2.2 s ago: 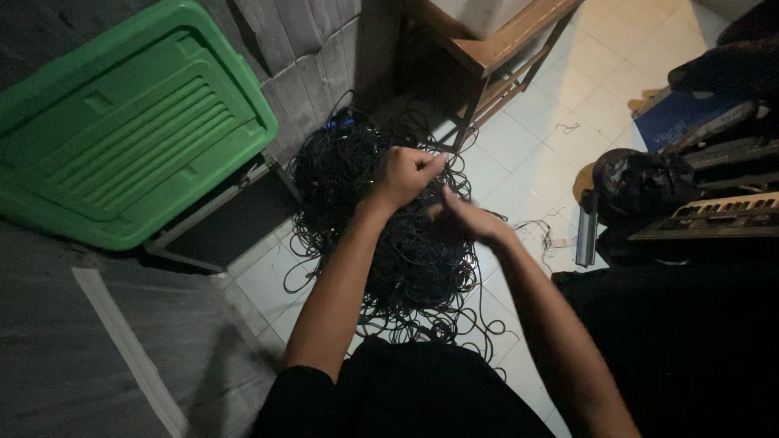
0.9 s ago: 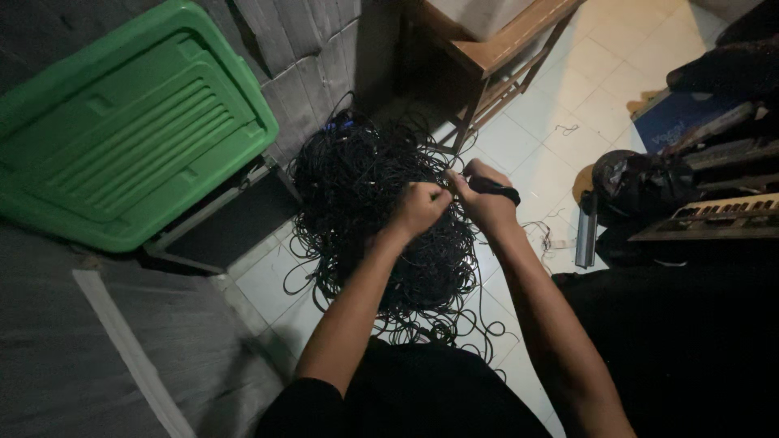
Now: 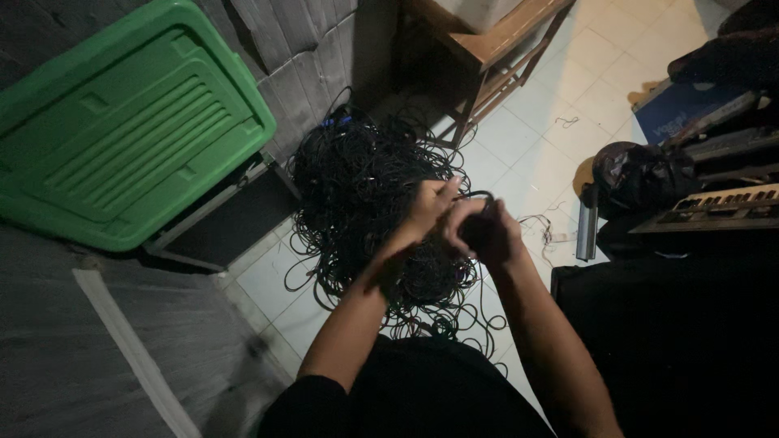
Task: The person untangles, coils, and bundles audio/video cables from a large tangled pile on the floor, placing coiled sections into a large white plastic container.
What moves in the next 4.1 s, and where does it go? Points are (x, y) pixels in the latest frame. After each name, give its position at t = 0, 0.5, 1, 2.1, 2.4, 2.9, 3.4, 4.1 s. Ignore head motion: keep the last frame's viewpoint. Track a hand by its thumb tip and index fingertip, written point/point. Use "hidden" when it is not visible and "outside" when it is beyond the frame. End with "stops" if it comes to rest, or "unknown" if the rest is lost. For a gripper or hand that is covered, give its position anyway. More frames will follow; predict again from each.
black cable coil: (482, 227) (513, 188) (476, 211) (506, 183) (511, 191) (465, 244) (495, 222) (509, 195)
left hand: (454, 181)/(446, 207) (460, 194)/(448, 215) (447, 163)/(433, 185) (453, 205)/(468, 208) (455, 185)/(442, 203) (455, 166)/(433, 190) (464, 184)/(462, 211) (457, 186)/(445, 207)
right hand: (507, 200)/(453, 235) (478, 158)/(474, 165) (459, 191)/(442, 222) (511, 156)/(484, 165) (477, 162)/(473, 182) (472, 216)/(440, 261) (530, 186)/(472, 207) (479, 175)/(468, 188)

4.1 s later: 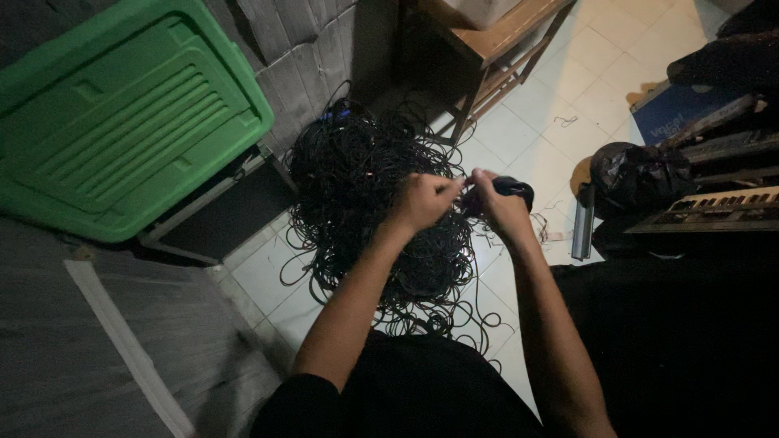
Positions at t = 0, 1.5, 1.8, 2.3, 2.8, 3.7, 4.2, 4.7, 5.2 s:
black cable coil: (509, 192) (515, 187) (490, 207) (473, 240) (511, 190) (461, 219) (482, 232) (507, 174) (484, 199)
left hand: (456, 183)/(444, 204) (459, 202)/(462, 209) (459, 170)/(455, 175) (474, 179)/(470, 198) (468, 196)/(467, 207) (465, 187)/(437, 202) (459, 179)/(448, 203) (455, 200)/(450, 206) (447, 197)/(436, 200)
right hand: (479, 171)/(467, 184) (485, 166)/(485, 168) (469, 192)/(464, 220) (488, 238)/(446, 265) (544, 162)/(496, 147) (465, 184)/(435, 211) (523, 197)/(458, 267) (494, 152)/(463, 158) (453, 184)/(457, 213)

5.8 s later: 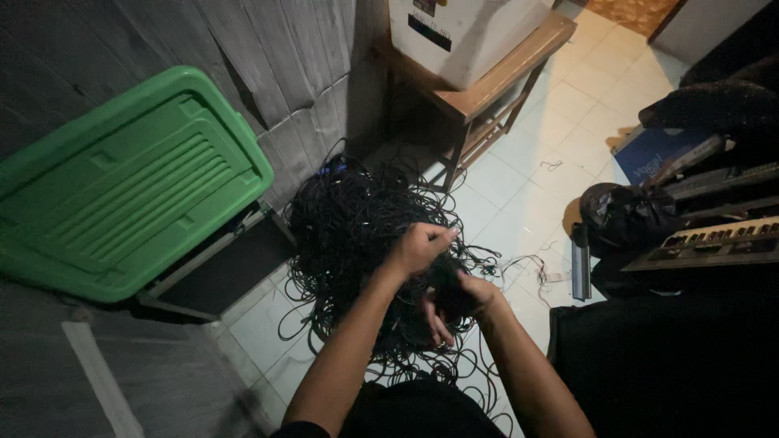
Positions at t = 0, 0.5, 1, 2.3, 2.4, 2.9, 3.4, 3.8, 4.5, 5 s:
black cable coil: (449, 292) (471, 238) (476, 251) (476, 230) (497, 219) (493, 234) (461, 292) (491, 250) (497, 225) (434, 299)
left hand: (453, 233)/(445, 251) (449, 251)/(454, 239) (434, 257)/(421, 271) (446, 255)/(443, 271) (442, 257)/(438, 272) (435, 216)/(420, 232) (456, 199)/(443, 218) (452, 215)/(443, 241) (436, 212)/(418, 236) (456, 214)/(431, 236)
right hand: (463, 268)/(429, 316) (492, 209)/(448, 222) (445, 243)/(446, 246) (483, 213)/(447, 223) (466, 207)/(451, 209) (459, 221)/(456, 238) (496, 254)/(435, 328) (548, 216)/(458, 250) (454, 220)/(455, 223) (445, 312)/(417, 328)

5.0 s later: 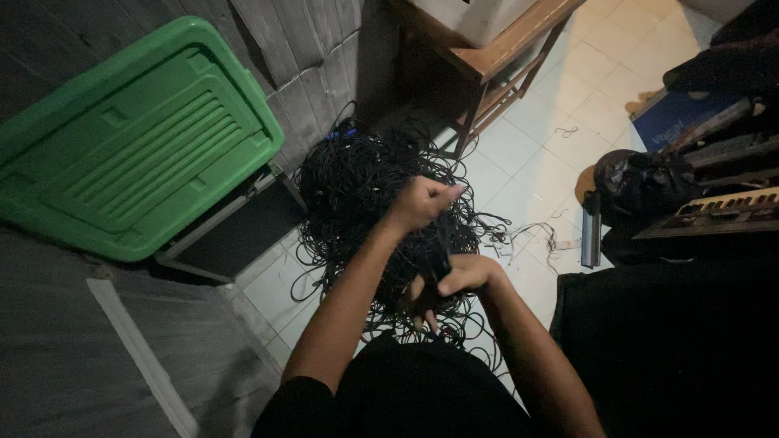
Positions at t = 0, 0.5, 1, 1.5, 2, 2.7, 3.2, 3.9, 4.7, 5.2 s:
black cable coil: (436, 275) (474, 229) (505, 200) (450, 265) (473, 252) (518, 198) (477, 234) (484, 247) (515, 199) (467, 258)
left hand: (460, 188)/(434, 211) (458, 198)/(460, 222) (443, 221)/(453, 217) (442, 176)/(419, 196) (474, 195)/(461, 223) (456, 226)/(459, 217) (466, 211)/(450, 225) (461, 194)/(448, 219) (446, 205)/(435, 224) (467, 196)/(449, 216)
right hand: (446, 289)/(418, 304) (487, 231)/(432, 240) (445, 203)/(468, 201) (436, 284)/(423, 283) (511, 248)/(441, 282) (477, 184)/(466, 176) (453, 234)/(438, 255) (526, 231)/(458, 264) (460, 187)/(481, 192) (479, 217)/(432, 261)

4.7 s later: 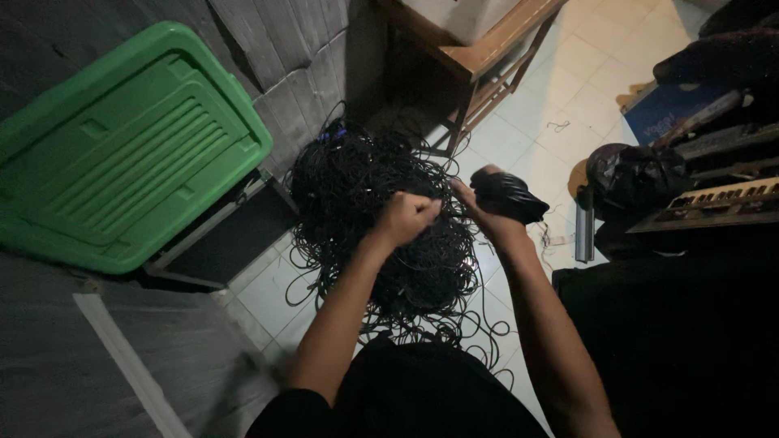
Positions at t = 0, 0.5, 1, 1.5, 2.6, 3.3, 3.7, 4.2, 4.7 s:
black cable coil: (508, 197) (460, 257) (485, 252) (511, 187) (475, 265) (524, 184) (493, 207) (446, 280) (482, 234)
left hand: (439, 204)/(428, 223) (459, 195)/(442, 215) (451, 191)/(446, 215) (450, 211)/(443, 216) (440, 180)/(440, 202) (453, 212)/(448, 230) (431, 185)/(427, 201) (440, 182)/(442, 203) (443, 201)/(447, 214)
right hand: (452, 186)/(473, 191) (472, 216)/(426, 262) (535, 220)/(457, 268) (450, 182)/(459, 155) (512, 227)/(448, 288) (493, 155)/(482, 144) (451, 198)/(463, 225) (449, 258)/(421, 306) (535, 209)/(447, 253)

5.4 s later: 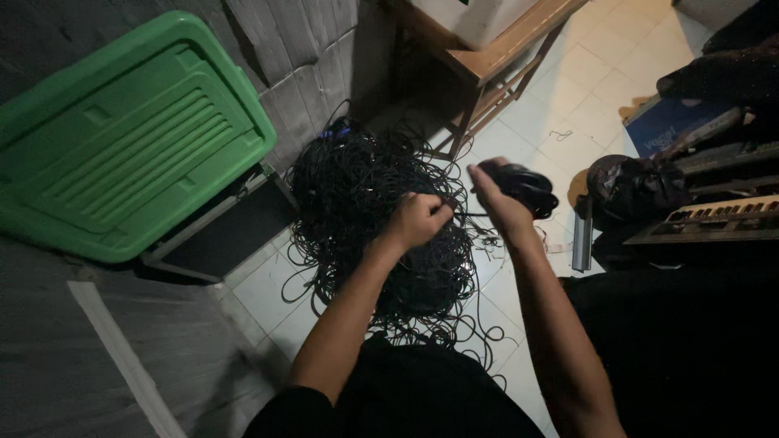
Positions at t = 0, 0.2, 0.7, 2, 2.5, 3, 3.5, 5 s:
black cable coil: (520, 190) (499, 203) (446, 282) (494, 206) (452, 285) (511, 171) (508, 172) (587, 193)
left hand: (450, 206)/(438, 217) (447, 199)/(445, 203) (454, 179)/(454, 198) (441, 199)/(439, 203) (446, 176)/(446, 195) (440, 202)/(442, 217) (426, 190)/(428, 207) (434, 214)/(431, 230)
right hand: (476, 164)/(473, 170) (472, 176)/(447, 211) (479, 240)/(430, 294) (447, 207)/(469, 237) (489, 247)/(442, 299) (496, 167)/(468, 160) (451, 168)/(476, 177) (604, 173)/(577, 124)

